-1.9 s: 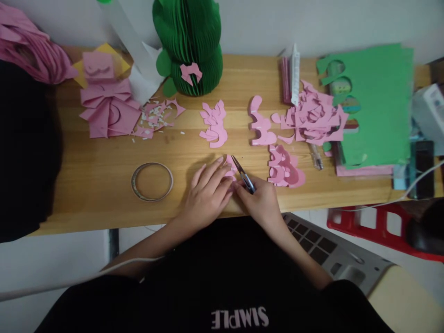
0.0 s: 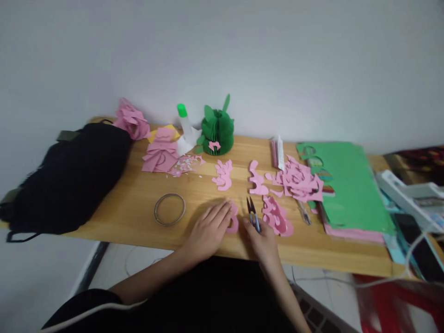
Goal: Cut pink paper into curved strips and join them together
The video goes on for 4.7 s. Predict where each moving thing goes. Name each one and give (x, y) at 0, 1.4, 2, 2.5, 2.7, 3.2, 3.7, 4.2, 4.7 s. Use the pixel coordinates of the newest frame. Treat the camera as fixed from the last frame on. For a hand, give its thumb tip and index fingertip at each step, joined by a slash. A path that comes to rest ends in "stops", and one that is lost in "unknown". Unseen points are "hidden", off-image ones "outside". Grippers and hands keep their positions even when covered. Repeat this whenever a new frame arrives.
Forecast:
blue-handled thread snips: (253, 215) (247, 190) (252, 183) (248, 183) (241, 185) (241, 191) (237, 198) (242, 189) (234, 183)
thin roll of white tape: (169, 209) (220, 196) (226, 199) (230, 203) (228, 206) (212, 204) (213, 210) (180, 194) (177, 201)
left hand: (221, 221)/(233, 208) (220, 200)/(227, 184) (224, 208)/(232, 196) (222, 215)/(237, 197) (224, 216)/(232, 201) (218, 200)/(219, 184) (223, 209)/(224, 188) (194, 202)/(199, 179) (212, 207)/(220, 195)
right hand: (243, 216)/(248, 229) (232, 203)/(231, 190) (239, 193)/(242, 204) (237, 192)/(239, 203) (231, 192)/(234, 205) (252, 193)/(255, 216) (244, 198)/(242, 215) (246, 189)/(251, 210) (221, 194)/(222, 199)

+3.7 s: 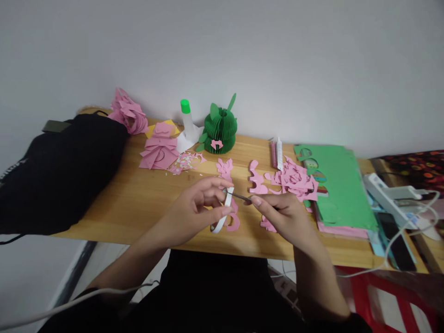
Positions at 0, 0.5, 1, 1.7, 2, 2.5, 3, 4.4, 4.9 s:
blue-handled thread snips: (243, 199) (246, 189) (239, 184) (241, 189) (246, 187) (238, 198) (237, 199) (237, 200) (238, 203)
thin roll of white tape: (222, 211) (182, 193) (180, 202) stops
small white piece of tape: hidden hidden (224, 193) (229, 199) (227, 192) (228, 182) (228, 182) (227, 185) (225, 180)
left hand: (232, 210)/(231, 189) (196, 202)/(201, 178) (217, 207)/(225, 195) (225, 200)/(228, 203) (225, 193)/(225, 194) (230, 186)/(225, 183) (229, 185)/(225, 183) (228, 189)/(222, 188) (225, 185)/(221, 183)
right hand: (252, 199)/(247, 215) (251, 190)/(254, 210) (227, 194)/(226, 199) (229, 201)/(230, 203) (243, 192)/(234, 196) (246, 198)/(234, 214) (244, 198)/(233, 216) (243, 201)/(234, 220) (248, 203)/(236, 222)

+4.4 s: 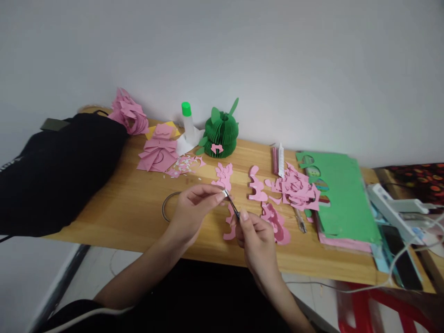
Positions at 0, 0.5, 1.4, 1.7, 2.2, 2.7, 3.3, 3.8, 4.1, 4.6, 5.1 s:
blue-handled thread snips: (234, 208) (235, 211) (263, 195) (260, 195) (248, 198) (240, 198) (238, 197) (242, 197) (240, 197) (253, 196) (260, 198)
small white piece of tape: (225, 192) (223, 188) (240, 200) (238, 202) hidden hidden hidden hidden hidden (234, 206) (242, 210)
left hand: (226, 197)/(220, 195) (222, 194)/(218, 191) (229, 221)/(235, 193) (228, 221)/(232, 194) (220, 223)/(229, 213) (226, 253)/(233, 225) (228, 251)/(234, 227) (228, 252)/(237, 228) (228, 252)/(237, 227) (223, 218)/(236, 209) (233, 218)/(243, 212)
right hand: (241, 210)/(231, 230) (246, 213)/(233, 232) (245, 201)/(242, 206) (242, 202)/(242, 208) (236, 206)/(239, 213) (229, 205)/(233, 210) (230, 205)/(232, 210) (231, 204)/(237, 211) (230, 205)/(238, 212) (243, 203)/(242, 211) (243, 211)/(244, 215)

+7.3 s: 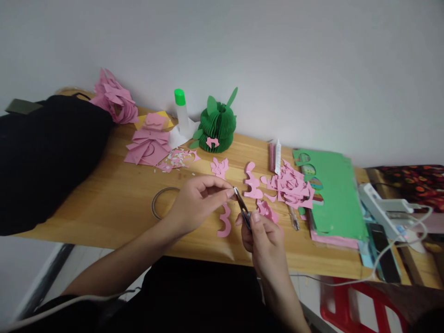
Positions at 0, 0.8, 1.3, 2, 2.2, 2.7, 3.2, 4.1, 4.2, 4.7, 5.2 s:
blue-handled thread snips: (243, 209) (242, 208) (243, 215) (268, 195) (268, 195) (260, 197) (257, 207) (224, 248) (223, 246) stops
small white piece of tape: (234, 191) (235, 192) (230, 190) (246, 198) (247, 198) (240, 197) (238, 206) hidden hidden hidden hidden
left hand: (232, 193)/(232, 195) (232, 193)/(231, 196) (230, 194)/(222, 195) (228, 219)/(245, 200) (229, 218)/(246, 201) (227, 214)/(244, 198) (222, 213)/(231, 197) (201, 245)/(209, 245) (200, 251)/(210, 246) (200, 273)/(209, 255) (193, 277)/(207, 260)
right hand: (252, 212)/(234, 228) (251, 211)/(234, 229) (257, 216)/(238, 238) (251, 201)/(242, 199) (249, 201)/(243, 201) (240, 202)/(238, 202) (241, 212)/(240, 213) (232, 232)/(223, 227) (231, 231)/(222, 227) (230, 232)/(218, 229) (229, 231)/(218, 230)

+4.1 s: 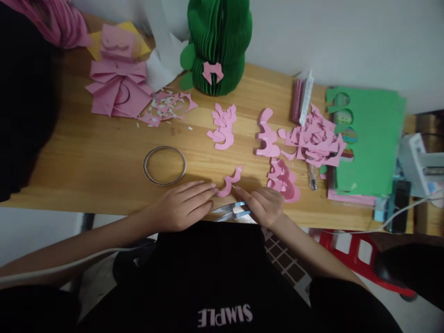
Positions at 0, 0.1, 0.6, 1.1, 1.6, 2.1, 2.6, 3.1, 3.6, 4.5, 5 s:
blue-handled thread snips: (232, 211) (231, 209) (228, 209) (227, 209) (226, 207) (227, 208) (228, 207) (238, 212) (259, 190) (235, 188) (231, 187)
left hand: (206, 208)/(216, 208) (206, 214)/(216, 209) (208, 233)/(216, 216) (201, 234)/(214, 220) (201, 236)/(212, 217) (202, 235)/(211, 217) (201, 235)/(213, 216) (214, 238)/(222, 213) (219, 218)/(239, 202) (215, 216)/(220, 198) (217, 216)/(219, 197)
right hand: (241, 195)/(230, 190) (240, 194)/(229, 190) (238, 194)/(225, 192) (238, 194)/(225, 193) (239, 192)/(227, 189) (240, 194)/(225, 191) (240, 198)/(223, 188) (246, 207)/(236, 195) (244, 199)/(237, 204) (223, 194)/(221, 197) (222, 192)/(221, 197)

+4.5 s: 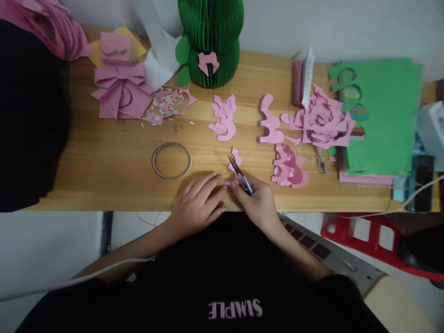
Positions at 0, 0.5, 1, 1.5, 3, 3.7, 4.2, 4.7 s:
blue-handled thread snips: (241, 177) (238, 177) (237, 177) (238, 175) (281, 221) (232, 158) (307, 135) (268, 119)
thin roll of white tape: (171, 161) (171, 161) (171, 161) (171, 161) (171, 161) (206, 169) (239, 170) (228, 176)
wavy pink paper strip: (234, 167) (235, 165) (235, 164) (234, 164) (274, 170) hidden hidden hidden
left hand: (225, 206)/(227, 188) (226, 206)/(226, 187) (226, 205)/(226, 185) (232, 212)/(230, 184) (271, 183)/(269, 176) (198, 190)/(198, 189) (231, 190)/(245, 164) (235, 185)/(231, 160)
right hand: (231, 184)/(229, 187) (229, 183)/(228, 187) (229, 184)/(228, 188) (229, 183)/(230, 188) (271, 227)/(276, 236) (228, 165)/(222, 177) (264, 159)/(258, 172) (261, 122)/(250, 159)

